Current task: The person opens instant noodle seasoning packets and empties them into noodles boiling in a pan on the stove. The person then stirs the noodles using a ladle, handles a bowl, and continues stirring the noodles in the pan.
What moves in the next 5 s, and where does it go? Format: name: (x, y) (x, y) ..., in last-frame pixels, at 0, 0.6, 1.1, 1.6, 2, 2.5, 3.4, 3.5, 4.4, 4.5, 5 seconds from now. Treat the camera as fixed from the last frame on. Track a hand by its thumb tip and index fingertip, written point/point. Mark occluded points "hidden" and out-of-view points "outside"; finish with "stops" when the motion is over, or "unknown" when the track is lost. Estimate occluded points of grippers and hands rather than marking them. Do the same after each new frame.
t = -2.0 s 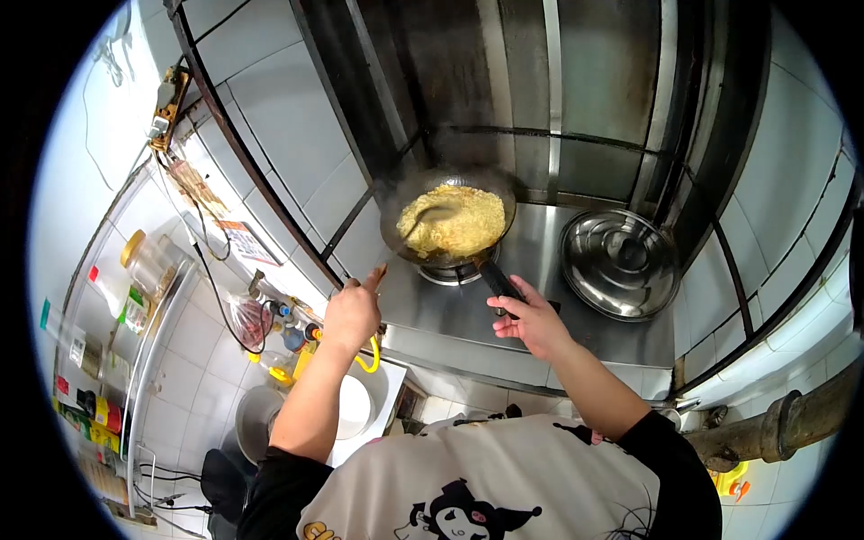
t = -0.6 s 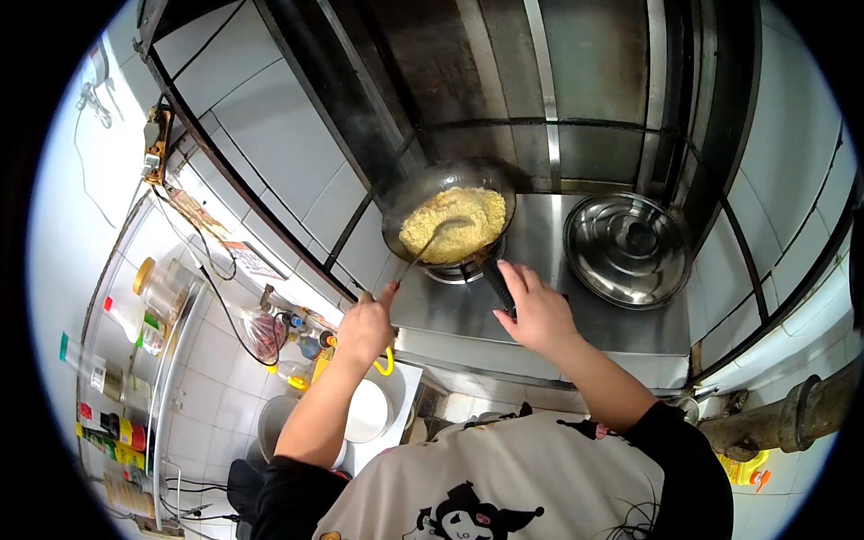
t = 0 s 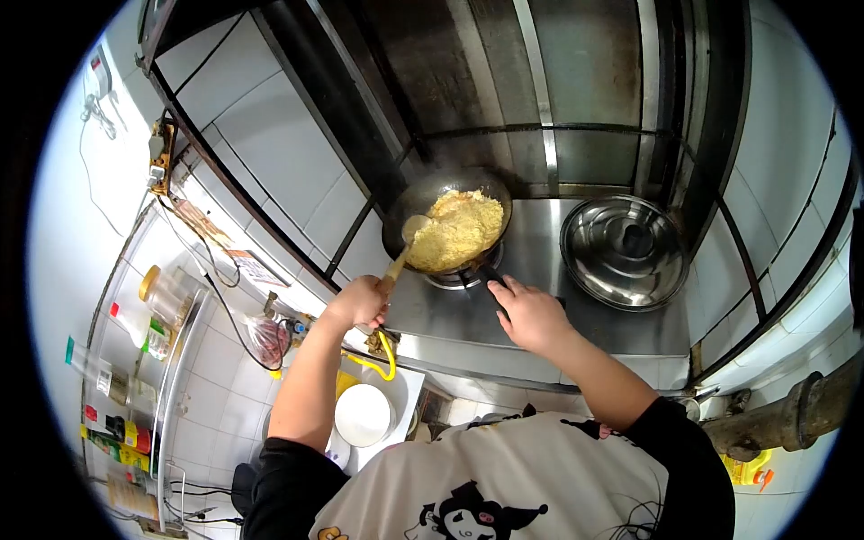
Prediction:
metal ladle with wooden handle: (404, 252) (419, 250) (422, 251) (413, 197) (434, 233) (364, 265) (408, 241) (404, 230) (403, 254) (407, 250) (383, 265)
black wok of noodles: (448, 223) (453, 220) (449, 221) (458, 217) (450, 221) (441, 222) (439, 223) (439, 222) (428, 227) stops
left hand: (388, 295)/(389, 293) (372, 320)/(377, 294) (369, 315)/(378, 287) (381, 247)/(388, 231) (361, 269)/(395, 246) (305, 317)/(330, 288) (375, 308)/(378, 279) (379, 299)/(383, 268) (371, 321)/(383, 285) (375, 321)/(386, 286) (377, 350)/(366, 322)

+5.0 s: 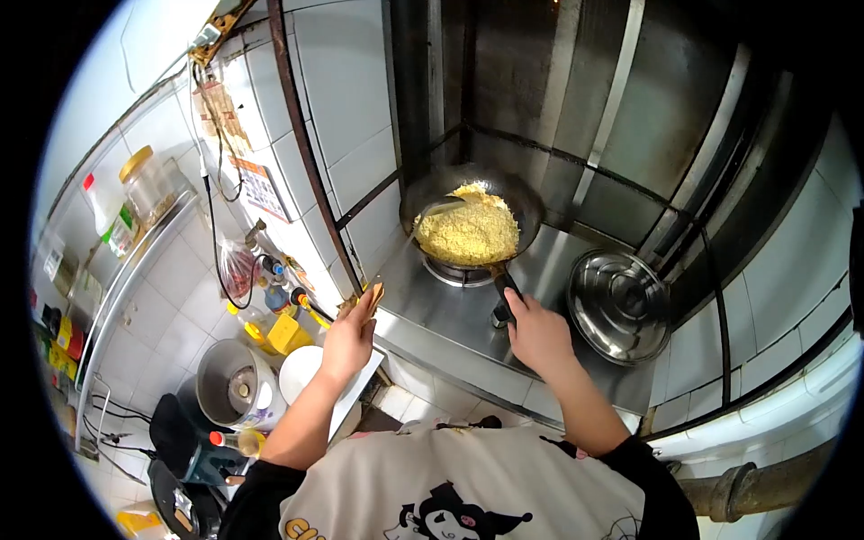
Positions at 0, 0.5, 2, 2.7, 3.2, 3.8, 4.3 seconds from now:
left hand: (372, 324)/(369, 291) (380, 346)/(366, 317) (365, 351)/(361, 323) stops

